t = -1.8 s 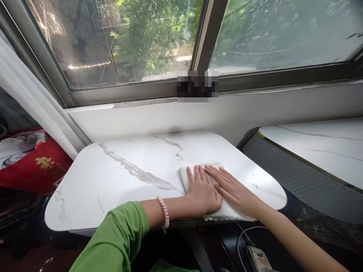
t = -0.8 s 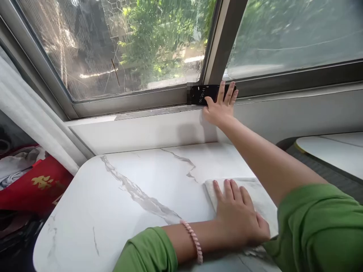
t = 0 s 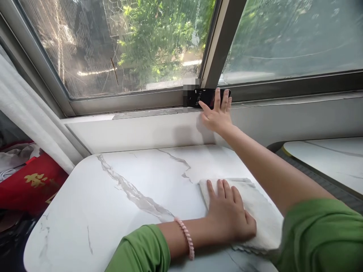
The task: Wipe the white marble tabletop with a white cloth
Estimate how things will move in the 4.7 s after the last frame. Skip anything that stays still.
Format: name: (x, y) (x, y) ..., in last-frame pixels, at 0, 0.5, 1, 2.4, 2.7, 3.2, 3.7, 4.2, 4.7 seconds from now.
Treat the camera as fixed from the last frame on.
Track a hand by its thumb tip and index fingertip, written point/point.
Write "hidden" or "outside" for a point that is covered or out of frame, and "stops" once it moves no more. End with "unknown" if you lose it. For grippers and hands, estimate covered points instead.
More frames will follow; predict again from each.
white folded cloth: (244, 214) (243, 215) (224, 190) (291, 242) (274, 210) (227, 160) (222, 157) (245, 186) (264, 237)
left hand: (251, 212)/(234, 187) (249, 211)/(232, 188) (231, 183)/(219, 167) unknown
right hand: (201, 114)/(199, 102) (203, 139)/(198, 131) (226, 177)/(217, 167) (302, 230)/(278, 202) (281, 201)/(263, 183) (231, 153)/(223, 146) (227, 150)/(219, 142) (252, 178)/(242, 167) (273, 229)/(258, 201)

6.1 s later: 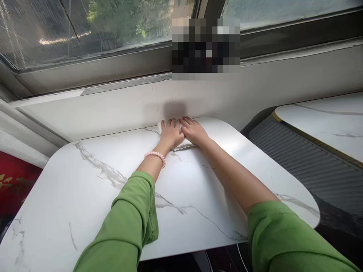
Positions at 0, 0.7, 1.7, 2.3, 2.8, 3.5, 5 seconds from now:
white folded cloth: (177, 134) (186, 171) (165, 180) (152, 141) (152, 148) (141, 227) (129, 148)
left hand: (182, 129)/(179, 121) (195, 167)/(188, 150) (167, 176)/(163, 158) (152, 137)/(152, 127) (153, 146)/(152, 134) (144, 227)/(143, 196) (124, 143)/(127, 135)
right hand: (183, 126)/(179, 120) (194, 161)/(189, 148) (166, 170)/(162, 154) (154, 133)/(153, 126) (155, 141)/(154, 132) (144, 218)/(137, 191) (128, 143)/(127, 134)

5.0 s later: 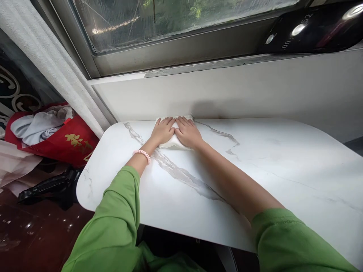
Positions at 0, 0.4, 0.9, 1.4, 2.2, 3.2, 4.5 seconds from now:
white folded cloth: (175, 133) (170, 160) (152, 201) (143, 168) (143, 132) (103, 190) (124, 132)
left hand: (172, 127)/(176, 120) (167, 153)/(172, 143) (147, 191)/(154, 174) (139, 159)/(143, 149) (140, 125)/(144, 120) (96, 184)/(102, 169) (120, 126)/(124, 121)
right hand: (177, 128)/(175, 119) (169, 156)/(172, 142) (150, 197)/(149, 174) (140, 164)/(141, 149) (140, 128)/(143, 120) (93, 192)/(100, 170) (120, 130)/(124, 121)

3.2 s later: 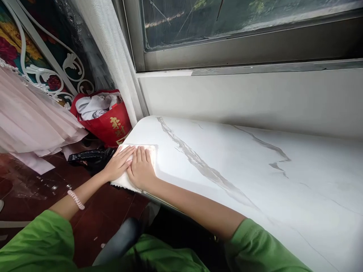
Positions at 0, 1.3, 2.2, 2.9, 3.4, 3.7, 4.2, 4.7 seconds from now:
white folded cloth: (135, 166) (156, 123) (139, 164) (154, 144) (169, 126) (170, 129) (175, 168) (184, 171)
left hand: (131, 160)/(136, 149) (155, 117)/(158, 113) (137, 157)/(142, 147) (154, 137)/(158, 131) (170, 117)/(172, 115) (170, 122)/(171, 119) (177, 159)/(178, 149) (182, 163)/(189, 152)
right hand: (128, 165)/(134, 149) (154, 120)/(158, 113) (135, 162)/(140, 147) (152, 143)/(156, 131) (168, 122)/(171, 114) (169, 126)/(171, 118) (174, 165)/(176, 150) (183, 170)/(185, 153)

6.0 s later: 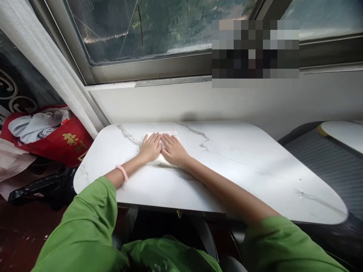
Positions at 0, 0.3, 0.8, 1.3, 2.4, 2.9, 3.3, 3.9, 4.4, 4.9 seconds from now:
white folded cloth: (161, 150) (169, 177) (178, 166) (181, 132) (211, 182) (206, 153) (203, 130) (217, 149) (247, 188) (229, 149)
left hand: (160, 142)/(162, 135) (172, 170)/(171, 157) (178, 159)/(179, 149) (179, 127)/(180, 121) (216, 180)/(210, 162) (209, 148)/(207, 137) (203, 125)/(204, 120) (220, 145)/(216, 135) (256, 190)/(247, 168) (236, 144)/(234, 134)
right hand: (161, 147)/(161, 136) (171, 176)/(168, 159) (181, 159)/(178, 146) (182, 128)/(180, 120) (215, 180)/(215, 161) (208, 147)/(205, 136) (206, 125)/(203, 118) (220, 145)/(215, 132) (253, 188)/(254, 166) (236, 142)/(230, 130)

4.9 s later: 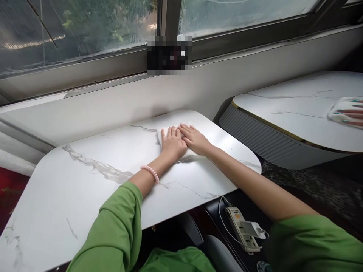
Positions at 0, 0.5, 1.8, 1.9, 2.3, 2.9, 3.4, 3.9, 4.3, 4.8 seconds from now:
white folded cloth: (179, 144) (170, 125) (218, 157) (215, 149) (195, 126) (189, 120) (210, 147) (213, 169) (189, 152) (167, 127)
left hand: (181, 138)/(178, 128) (170, 119)/(169, 114) (226, 153)/(216, 138) (220, 145)/(212, 133) (197, 121)/(193, 115) (190, 115)/(187, 110) (213, 142)/(206, 132) (220, 168)/(209, 151) (193, 147)/(188, 135) (166, 124)/(165, 117)
right hand: (182, 136)/(175, 126) (172, 118)/(168, 113) (223, 150)/(212, 137) (219, 143)/(209, 131) (197, 121)/(189, 114) (191, 116)/(184, 110) (212, 142)/(203, 130) (218, 164)/(205, 148) (193, 144)/(184, 135) (169, 123)/(164, 118)

